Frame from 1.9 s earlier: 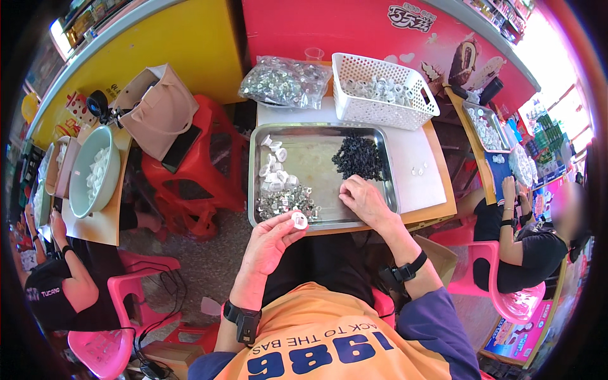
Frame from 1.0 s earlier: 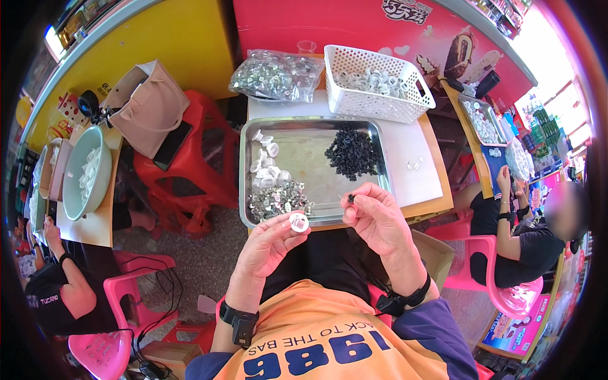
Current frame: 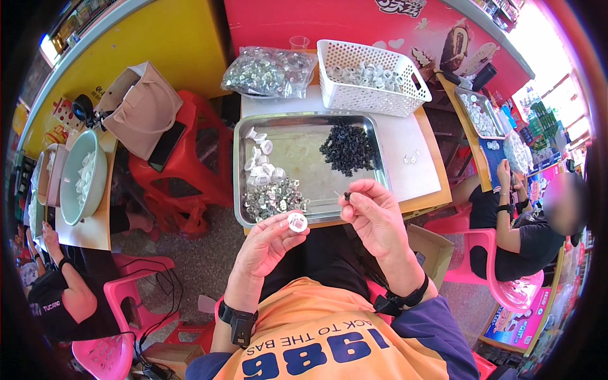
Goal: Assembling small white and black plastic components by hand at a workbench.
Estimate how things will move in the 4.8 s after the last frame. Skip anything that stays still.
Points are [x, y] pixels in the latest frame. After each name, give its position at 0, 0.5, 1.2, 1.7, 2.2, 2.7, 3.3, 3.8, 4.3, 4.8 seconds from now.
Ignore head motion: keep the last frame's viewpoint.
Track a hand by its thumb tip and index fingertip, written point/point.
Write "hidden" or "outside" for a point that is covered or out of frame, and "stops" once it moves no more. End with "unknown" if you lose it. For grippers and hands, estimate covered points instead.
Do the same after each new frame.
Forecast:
white round plastic housing: [297, 222] [297, 223] [297, 224] [298, 225] [299, 225] [299, 226] [301, 222] [303, 227] [301, 233] [302, 238]
small black plastic insert: [347, 196] [355, 193] [352, 195] [348, 198] [345, 200] [343, 191] [343, 195] [304, 222] [300, 228] [302, 232]
right hand: [359, 192]/[351, 187] [366, 192]/[357, 189] [366, 193]/[356, 188] [359, 198]/[350, 190] [351, 203]/[348, 195] [350, 197]/[343, 184] [350, 197]/[345, 193] [318, 226]/[314, 219] [319, 233]/[310, 225] [313, 233]/[312, 229]

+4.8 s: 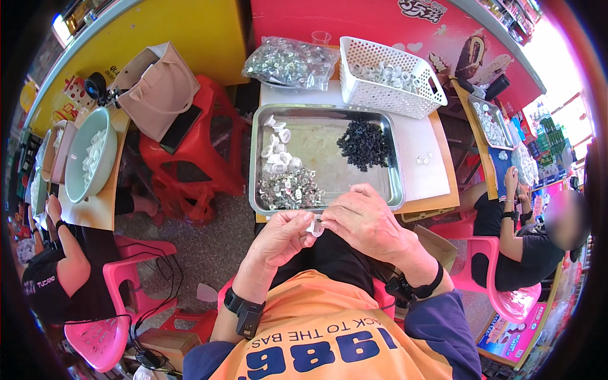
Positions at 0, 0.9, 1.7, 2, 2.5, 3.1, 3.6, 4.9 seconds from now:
white round plastic housing: [316, 227] [320, 220] [323, 216] stops
left hand: [306, 211]/[316, 220] [305, 211]/[316, 206] [318, 213]/[319, 208] [319, 214]/[319, 210] [321, 214]/[315, 212] [318, 214]/[318, 210] [315, 216]/[318, 209] [316, 221]/[318, 215]
right hand: [330, 222]/[329, 218] [323, 213]/[321, 209] [325, 211]/[326, 209] [326, 212]/[327, 210] [323, 214]/[326, 209] [324, 211]/[326, 203] [326, 214]/[328, 205] [327, 220]/[333, 219]

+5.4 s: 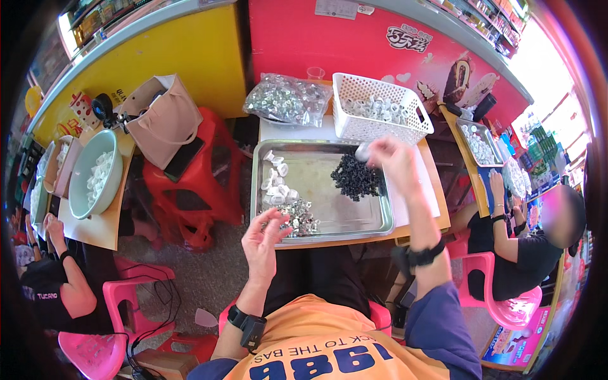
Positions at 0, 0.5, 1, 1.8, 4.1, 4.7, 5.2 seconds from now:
white round plastic housing: hidden [285, 191] [317, 202] [308, 234] hidden [290, 221] [305, 223]
left hand: [274, 220]/[276, 209] [253, 215]/[261, 210] [290, 213]/[290, 203] [299, 231]/[301, 226] unknown
right hand: [371, 149]/[370, 149] [296, 193]/[297, 184] [324, 193]/[314, 201] [317, 233]/[314, 233] [338, 197]/[340, 192] [344, 207]/[340, 203] [342, 211]/[334, 206]

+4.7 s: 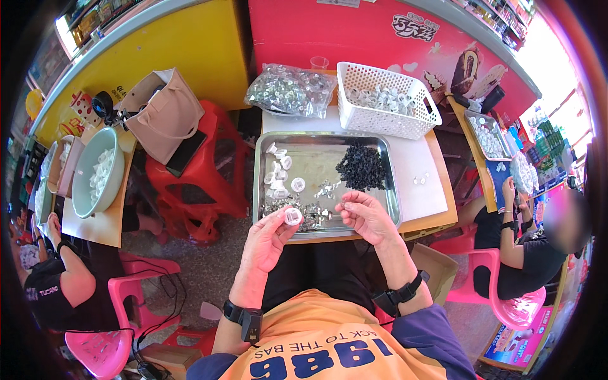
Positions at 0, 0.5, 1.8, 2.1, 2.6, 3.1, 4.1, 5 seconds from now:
white round plastic housing: [293, 217] [308, 219] [311, 222] [312, 223] [310, 224] [312, 224] [317, 226] [301, 225]
small silver metal contact: [342, 203] [345, 205] [316, 220] hidden hidden hidden hidden hidden
left hand: [278, 213]/[287, 206] [294, 215]/[301, 210] [298, 219]/[305, 215] [298, 220]/[305, 215] [303, 222]/[308, 217] [305, 226]/[310, 221] [305, 224]/[316, 215] [288, 222]/[298, 216]
right hand: [349, 202]/[344, 197] [346, 206]/[337, 200] [322, 225]/[319, 218] [321, 233]/[317, 222] [321, 235]/[313, 226] [323, 237]/[315, 226] [332, 237]/[319, 225] [338, 211]/[336, 201]

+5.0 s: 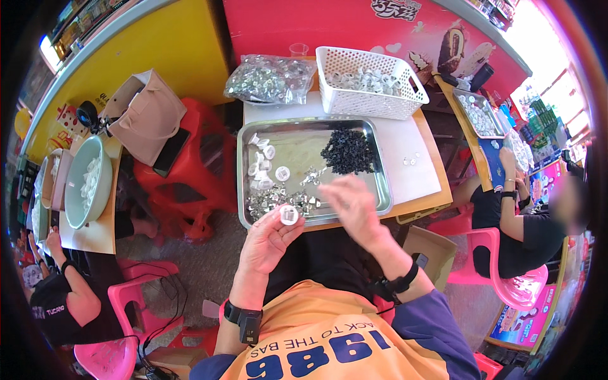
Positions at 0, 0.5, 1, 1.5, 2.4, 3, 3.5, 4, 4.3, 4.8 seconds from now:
white round plastic housing: [289, 215] [290, 215] [290, 215] [289, 217] [308, 223] [307, 231] [308, 236] [309, 240] [309, 242] [313, 218]
small black plastic insert: hidden hidden hidden [354, 182] [328, 208] [310, 224] [308, 229] hidden hidden hidden
right hand: [326, 197]/[323, 187] [352, 177]/[353, 175] [360, 177]/[359, 177] [359, 184]/[359, 183] [333, 204]/[330, 201] [318, 224]/[315, 218] [318, 230]/[315, 222] [319, 234]/[317, 227] [315, 232]/[317, 223] [316, 220]/[319, 215]

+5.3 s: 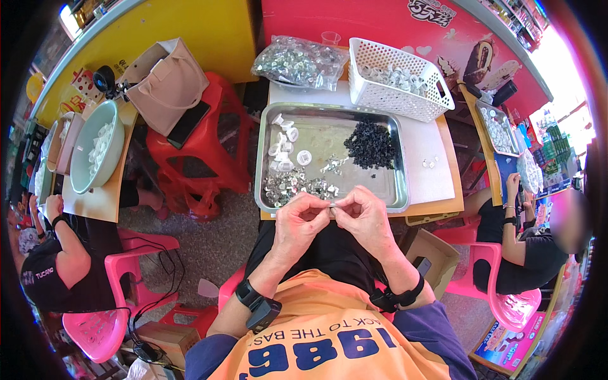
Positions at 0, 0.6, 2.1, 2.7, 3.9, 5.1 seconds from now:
white round plastic housing: [304, 157] [304, 157] [304, 157] [304, 157] [318, 184] [298, 196]
left hand: [329, 210]/[328, 205] [321, 202]/[327, 192] [324, 220]/[326, 215] [324, 214]/[323, 195] [298, 186]/[303, 175] [288, 192]/[294, 182]
right hand: [334, 209]/[338, 206] [333, 199]/[339, 194] [338, 219]/[341, 212] [339, 201]/[343, 197] [324, 177]/[317, 176] [345, 194]/[347, 191]

